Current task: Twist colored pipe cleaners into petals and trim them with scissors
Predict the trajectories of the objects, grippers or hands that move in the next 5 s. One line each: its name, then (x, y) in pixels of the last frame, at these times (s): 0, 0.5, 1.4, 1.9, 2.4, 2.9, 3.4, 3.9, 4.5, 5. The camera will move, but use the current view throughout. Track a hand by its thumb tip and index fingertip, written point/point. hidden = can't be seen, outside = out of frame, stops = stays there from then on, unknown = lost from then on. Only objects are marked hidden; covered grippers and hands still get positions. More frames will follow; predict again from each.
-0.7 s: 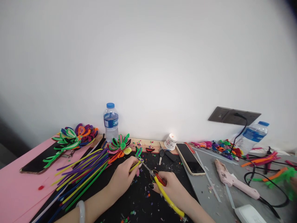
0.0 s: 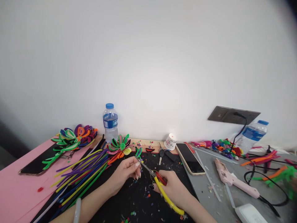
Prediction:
scissors with red and yellow handles: (156, 177) (157, 182) (156, 179) (157, 177) (158, 177) (157, 177) (158, 178) (163, 167) (160, 165) (160, 165)
yellow and purple pipe cleaner petal: (138, 164) (139, 170) (139, 163) (136, 170) (136, 175) (138, 172) (138, 174) (138, 172) (151, 178) (152, 181)
left hand: (141, 162)/(139, 170) (138, 170)/(139, 171) (138, 164)/(140, 170) (141, 164)/(140, 169) (140, 166)/(140, 169) (141, 165)/(141, 169) (143, 166)/(142, 170) (142, 165)/(142, 169) (145, 170)/(144, 173) (151, 182)/(147, 190)
right hand: (156, 186)/(165, 186) (156, 194)/(165, 188) (155, 186)/(164, 189) (156, 189)/(165, 185) (158, 189)/(165, 183) (157, 187)/(162, 181) (156, 187)/(162, 184) (163, 174)/(167, 174) (156, 182)/(158, 186) (158, 175)/(161, 187)

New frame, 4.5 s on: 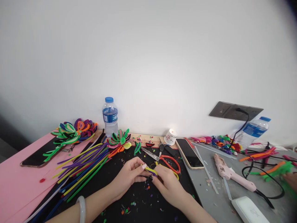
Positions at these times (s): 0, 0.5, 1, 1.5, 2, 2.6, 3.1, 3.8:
yellow and purple pipe cleaner petal: (150, 171) (152, 174) (153, 173) (152, 175) (154, 174) (156, 174) (156, 173) (142, 155)
left hand: (145, 164)/(144, 166) (151, 175)/(146, 182) (151, 174)/(145, 181) (152, 177)/(145, 183) (154, 178)/(146, 184) (154, 177)/(148, 182) (153, 175)/(148, 183) (141, 160)/(137, 170)
right hand: (156, 175)/(157, 178) (157, 169)/(160, 180) (156, 168)/(161, 180) (156, 168)/(158, 177) (152, 170)/(157, 180) (151, 170)/(156, 182) (153, 169)/(157, 181) (164, 162)/(165, 172)

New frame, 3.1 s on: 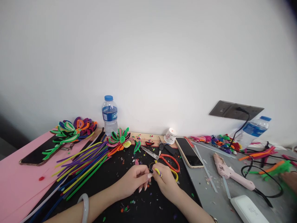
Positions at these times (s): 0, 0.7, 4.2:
yellow and purple pipe cleaner petal: (156, 172) (142, 154) (139, 155)
left hand: (153, 174)/(148, 182) (141, 159)/(137, 168) unknown
right hand: (153, 168)/(157, 180) (164, 161)/(165, 171) (164, 162)/(158, 160)

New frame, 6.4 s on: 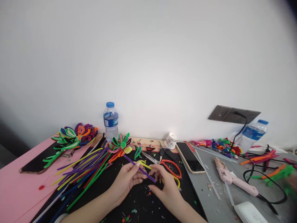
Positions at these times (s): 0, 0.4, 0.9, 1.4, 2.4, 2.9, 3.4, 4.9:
short purple pipe cleaner: (140, 169) (141, 172) (150, 186) (151, 187) (151, 185) (150, 177) (146, 175) (147, 176)
left hand: (141, 164)/(142, 168) (142, 165)/(144, 174) (149, 181)/(147, 198) (154, 194)/(154, 210) (150, 192)/(146, 195) (145, 178)/(144, 187) (143, 167)/(144, 173) (144, 169)/(144, 176)
right hand: (153, 187)/(151, 171) (152, 186)/(151, 181) (152, 177)/(155, 181) (150, 180)/(155, 183) (157, 173)/(159, 175) (157, 171)/(158, 176) (156, 172)/(154, 181) (155, 179)/(160, 184)

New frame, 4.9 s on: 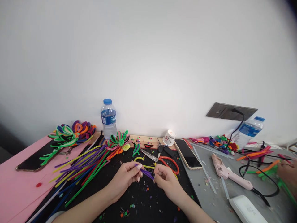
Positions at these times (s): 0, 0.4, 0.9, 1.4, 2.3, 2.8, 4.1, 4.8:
short purple pipe cleaner: (145, 172) (142, 174) (134, 169) (132, 156) (140, 163) hidden hidden hidden
short yellow pipe cleaner: (147, 167) (148, 167) (146, 159) (142, 163) (144, 169) (146, 170) (148, 185) (149, 169)
left hand: (142, 165)/(142, 172) (140, 163)/(142, 171) (138, 159)/(143, 160) (134, 158)/(134, 148) (138, 166)/(137, 148) (138, 175)/(149, 168) (146, 198)/(138, 204) (142, 172)/(145, 176)
right hand: (153, 175)/(158, 180) (156, 169)/(155, 176) (160, 166)/(157, 166) (156, 170)/(150, 168) (152, 176)/(148, 175) (151, 173)/(153, 171) (150, 174)/(150, 177) (158, 163)/(159, 168)

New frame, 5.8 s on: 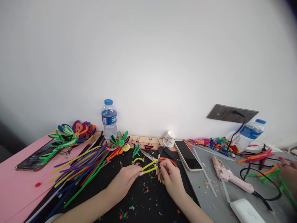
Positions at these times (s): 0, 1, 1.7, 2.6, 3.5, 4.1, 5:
short yellow pipe cleaner: (149, 168) (152, 171) (152, 172) (149, 165) (156, 192) (157, 191) (148, 198)
left hand: (141, 172)/(144, 176) (143, 175)/(139, 185) (145, 175)/(146, 186) (142, 167)/(143, 177) (146, 186)/(141, 198) (145, 193)/(141, 204) (147, 206)/(139, 218)
right hand: (160, 166)/(160, 172) (159, 169)/(157, 168) (157, 167)/(159, 172) (157, 166)/(159, 173) (148, 188)/(149, 190) (147, 194)/(148, 197) (144, 213)/(148, 209)

